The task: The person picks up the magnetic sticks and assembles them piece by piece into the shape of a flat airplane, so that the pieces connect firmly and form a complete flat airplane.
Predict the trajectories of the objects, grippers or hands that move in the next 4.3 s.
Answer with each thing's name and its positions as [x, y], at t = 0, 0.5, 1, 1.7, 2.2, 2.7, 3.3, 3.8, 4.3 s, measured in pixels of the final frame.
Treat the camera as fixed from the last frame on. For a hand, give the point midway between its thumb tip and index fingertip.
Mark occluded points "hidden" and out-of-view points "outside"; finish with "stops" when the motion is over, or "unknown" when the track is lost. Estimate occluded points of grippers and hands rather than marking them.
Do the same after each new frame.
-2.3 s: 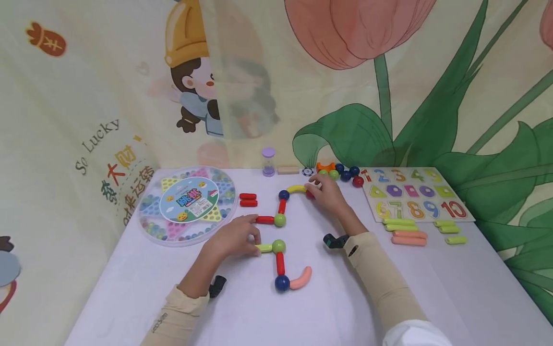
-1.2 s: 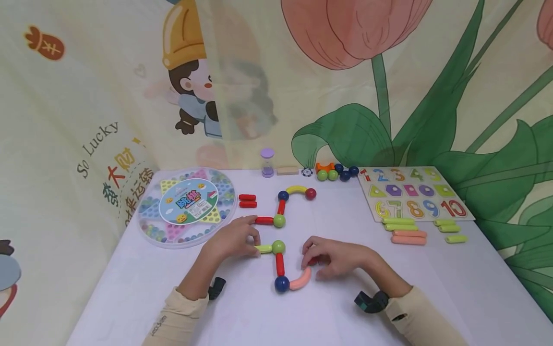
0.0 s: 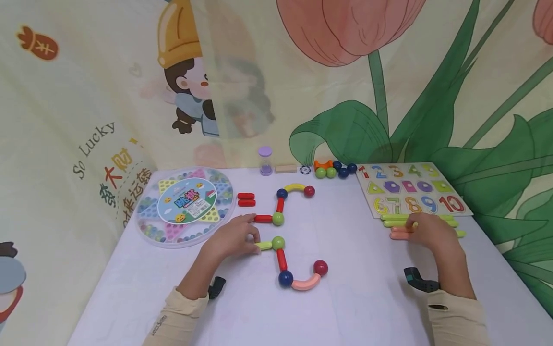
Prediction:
red magnetic ball: [321, 267] [321, 267] [321, 272] [320, 288] [320, 293] stops
long pink magnetic stick: [403, 235] [379, 244] [323, 247] [320, 262] [321, 268] stops
long pink magnetic stick: [400, 230] [400, 230] [400, 230] [400, 230] hidden hidden [311, 211] [311, 204] [310, 204]
right hand: [403, 236] [367, 240] [318, 237] [314, 250] [364, 227] unknown

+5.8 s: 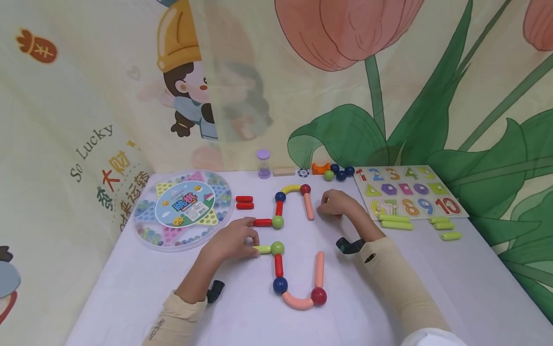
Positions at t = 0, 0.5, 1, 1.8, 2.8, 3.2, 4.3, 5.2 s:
green magnetic ball: [319, 175] [319, 175] [319, 175] [319, 175] [319, 175] [319, 175] [311, 221] [311, 220]
green magnetic ball: [328, 175] [328, 175] [328, 176] [333, 236] [318, 244] [311, 247] stops
short red magnetic stick: [245, 206] [245, 206] [245, 206] [245, 206] [245, 206] [245, 206] [248, 206] [296, 224]
left hand: [257, 254] [257, 254] [258, 254] [257, 254] [258, 254] [258, 254] [245, 208] [294, 227]
right hand: [317, 210] [310, 217] [324, 183] [324, 233] [306, 255] [304, 252] [311, 222] [306, 220]

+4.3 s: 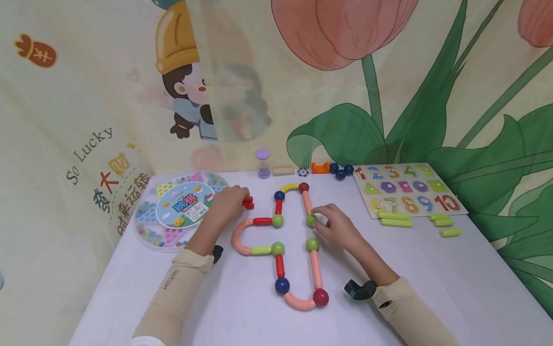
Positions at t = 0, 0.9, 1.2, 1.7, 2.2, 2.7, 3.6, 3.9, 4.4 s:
short red magnetic stick: [248, 206] [296, 223] [294, 221] stops
short red magnetic stick: [248, 199] [248, 199] [248, 199] [262, 206] [277, 213] [298, 242] [297, 247] [293, 244] [293, 244]
long lime magnetic stick: [393, 215] [393, 215] [393, 215] [393, 215] [393, 215] [393, 215] [364, 216] [354, 216] [323, 220]
left hand: [245, 208] [294, 226] [294, 225] [260, 197] [276, 221] [300, 248] [295, 248] [294, 243] [291, 240]
right hand: [310, 221] [306, 219] [302, 222] [304, 222] [307, 247] [306, 244] [385, 215] [354, 218] [331, 219]

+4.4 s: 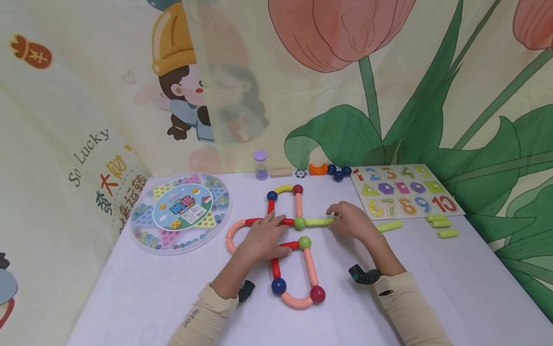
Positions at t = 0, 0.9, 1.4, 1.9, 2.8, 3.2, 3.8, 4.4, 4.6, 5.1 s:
red magnetic ball: [298, 189] [298, 189] [298, 189] [298, 189] [298, 189] [298, 189] [298, 189] [294, 187] [289, 184] [288, 184]
long lime magnetic stick: [389, 226] [318, 236] [321, 235] [323, 235] [323, 235] [323, 235] [321, 234] [323, 239] [323, 239] [320, 235]
dark blue magnetic ball: [338, 176] [338, 176] [338, 176] [338, 176] [335, 181] [344, 221] [337, 229] stops
right hand: [329, 220] [321, 237] [325, 236] [332, 224] [332, 182] [334, 224] [324, 236] [327, 242] [326, 242] [320, 237]

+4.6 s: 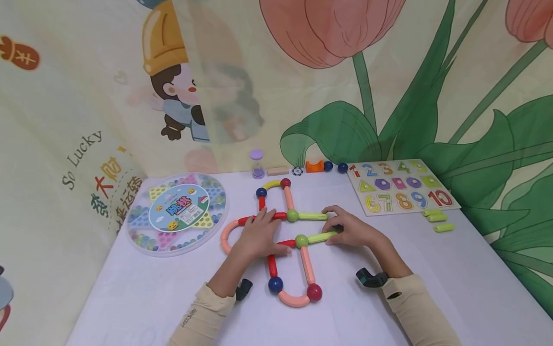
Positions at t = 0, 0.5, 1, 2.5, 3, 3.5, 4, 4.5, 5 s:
long lime magnetic stick: [313, 216] [310, 220] [309, 219] [312, 219] [317, 216] [325, 218] stops
dark blue magnetic ball: [338, 228] [334, 227] [334, 224] [335, 226] [346, 217] [336, 216] [335, 215] [332, 219] [333, 221]
left hand: [284, 237] [282, 235] [284, 238] [290, 252] [311, 239] [323, 235] [325, 234] [319, 237] [318, 236]
right hand: [323, 239] [318, 235] [318, 231] [320, 232] [332, 220] [328, 218] [328, 216] [329, 219] [329, 222]

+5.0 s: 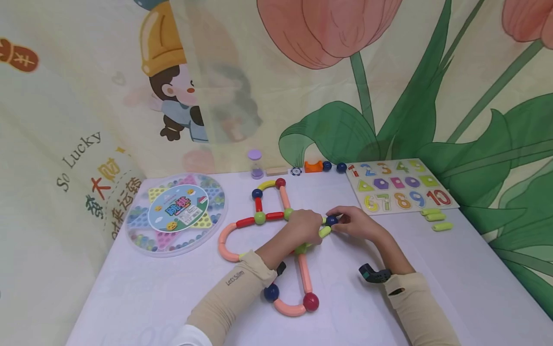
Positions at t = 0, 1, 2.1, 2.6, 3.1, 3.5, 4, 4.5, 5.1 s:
short lime magnetic stick: [431, 211] hidden [354, 212] [341, 215] stops
short lime magnetic stick: [435, 217] [435, 217] [435, 217] [435, 217] [416, 217] [405, 217] [345, 223] stops
dark blue magnetic ball: [340, 167] [340, 167] [340, 167] [340, 167] [340, 167] [340, 167] [340, 167] [340, 167] [344, 188]

